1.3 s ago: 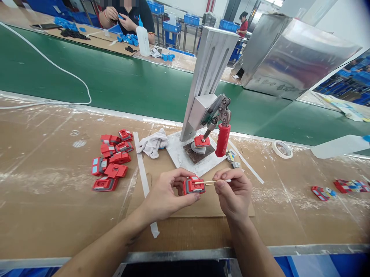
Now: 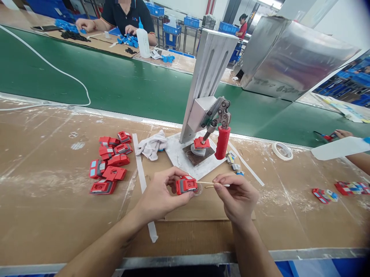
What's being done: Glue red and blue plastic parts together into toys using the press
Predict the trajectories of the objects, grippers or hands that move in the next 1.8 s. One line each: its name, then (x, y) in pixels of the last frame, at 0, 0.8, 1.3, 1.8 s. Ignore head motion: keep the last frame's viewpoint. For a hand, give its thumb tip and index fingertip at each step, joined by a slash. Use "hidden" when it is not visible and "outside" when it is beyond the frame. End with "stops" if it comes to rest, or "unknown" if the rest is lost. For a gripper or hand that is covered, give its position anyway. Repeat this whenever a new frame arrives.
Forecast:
red plastic toy body: (186, 185) (180, 174) (181, 174) (188, 182)
wooden cotton swab: (213, 183) (205, 186) stops
left hand: (194, 193)/(189, 182) (185, 181)/(183, 166) (186, 181)/(184, 167) (196, 189)/(194, 177)
right hand: (218, 183)/(224, 184) (202, 186)/(200, 190) (209, 183)/(210, 185) (208, 182)/(213, 184)

